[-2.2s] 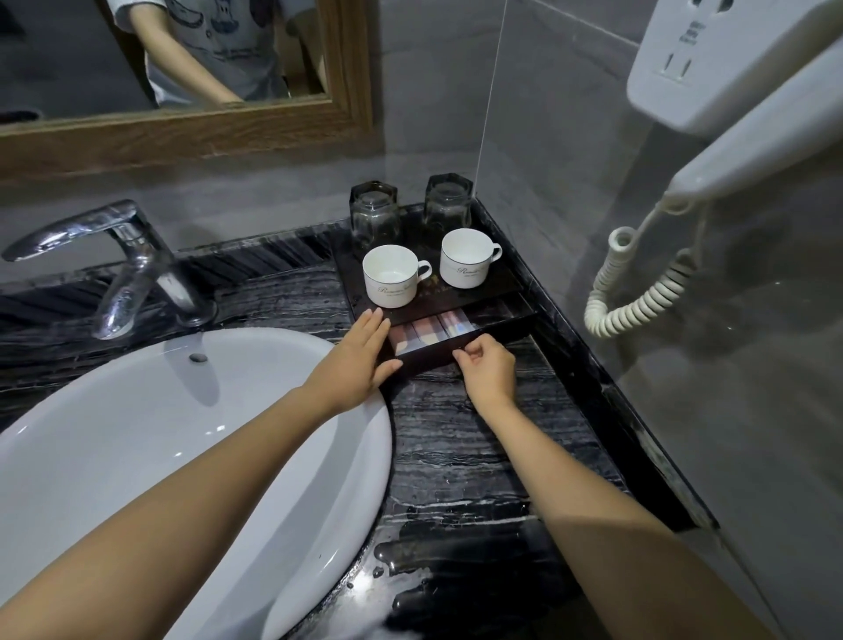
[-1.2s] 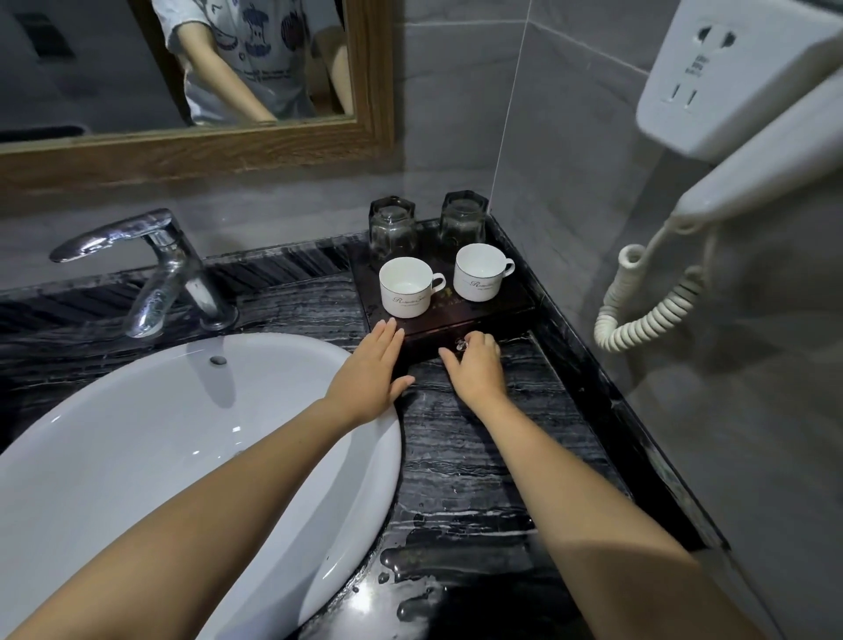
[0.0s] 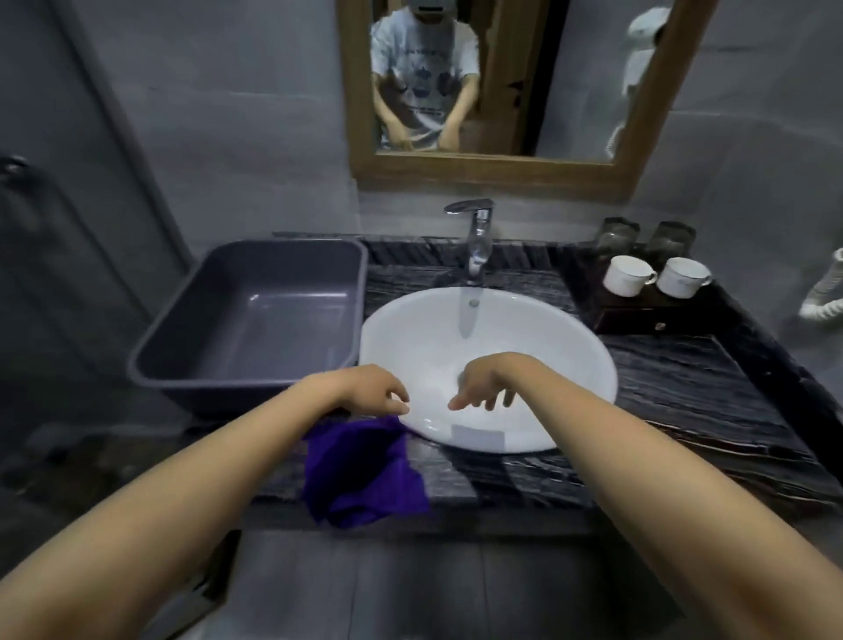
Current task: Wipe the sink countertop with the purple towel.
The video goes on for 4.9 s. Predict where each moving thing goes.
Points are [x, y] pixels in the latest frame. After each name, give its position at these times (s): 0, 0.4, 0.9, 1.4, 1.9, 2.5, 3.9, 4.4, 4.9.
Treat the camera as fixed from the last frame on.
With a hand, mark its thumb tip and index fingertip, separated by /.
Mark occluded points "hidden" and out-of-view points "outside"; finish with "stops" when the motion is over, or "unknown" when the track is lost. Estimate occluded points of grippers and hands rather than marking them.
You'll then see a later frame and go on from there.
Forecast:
purple towel: [362, 471] [362, 471] [358, 474] [364, 477] [430, 380] [663, 399] [692, 428] [732, 455] [705, 401]
left hand: [407, 408]/[407, 400] [316, 463]/[320, 442] [332, 456]/[322, 417] [351, 458]/[344, 439] [432, 357]/[423, 343] [641, 369]/[649, 357] [610, 395]/[609, 371] stops
right hand: [449, 406]/[469, 402] [361, 446]/[370, 431] [371, 459]/[374, 431] [381, 451]/[374, 432] [475, 377]/[474, 374] [719, 378]/[707, 370] [645, 424]/[644, 395] [695, 457]/[683, 420] [668, 390]/[670, 370]

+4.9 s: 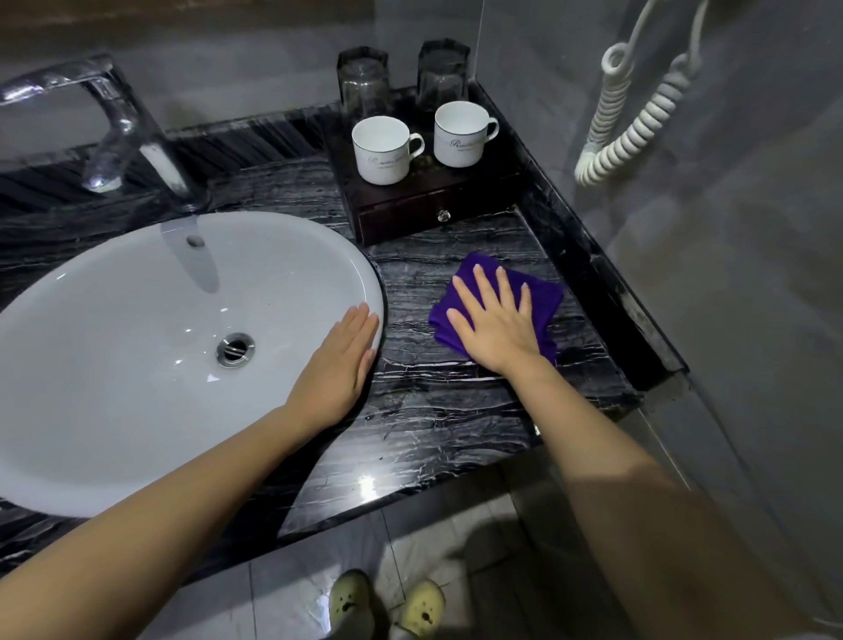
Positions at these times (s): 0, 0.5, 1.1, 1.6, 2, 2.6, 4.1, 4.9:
purple towel: [497, 309] [434, 375] [403, 430] [494, 360] [445, 388] [368, 452] [86, 609] outside
left hand: [370, 346]/[371, 309] [363, 352]/[358, 313] [323, 409]/[306, 363] [321, 407]/[304, 361] [316, 411]/[303, 362] [185, 496]/[207, 419] [46, 587]/[77, 525] outside
right hand: [450, 309]/[458, 276] [387, 380]/[390, 337] [355, 452]/[356, 393] [448, 366]/[455, 321] [399, 369]/[433, 335] [329, 439]/[352, 373] [47, 621]/[98, 535] [67, 600]/[73, 572]

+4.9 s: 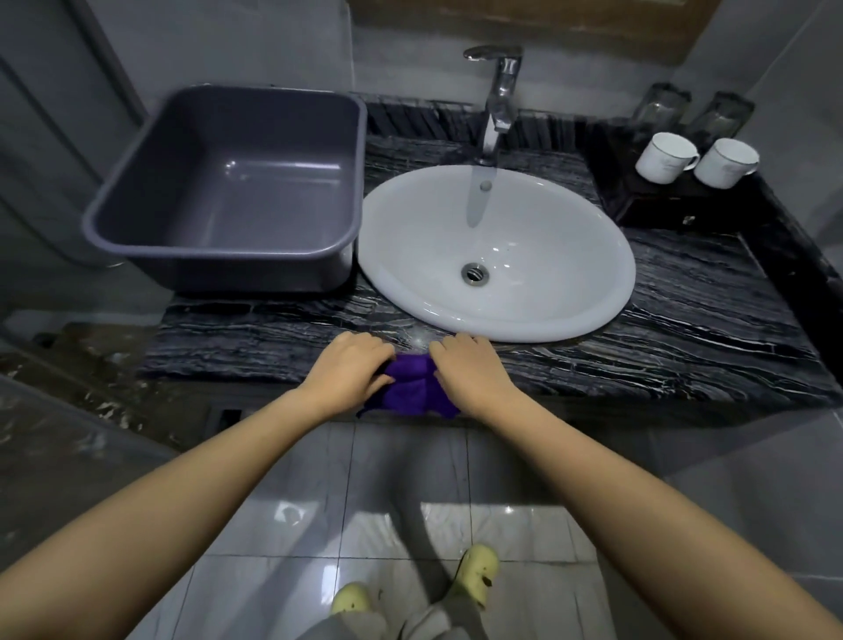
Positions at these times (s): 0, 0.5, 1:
purple towel: [414, 385] [342, 304] [338, 345]
left hand: [389, 382]/[382, 364] [299, 316]/[304, 295] [303, 346]/[304, 325]
right hand: [441, 363]/[436, 351] [371, 293]/[368, 284] [364, 335]/[360, 326]

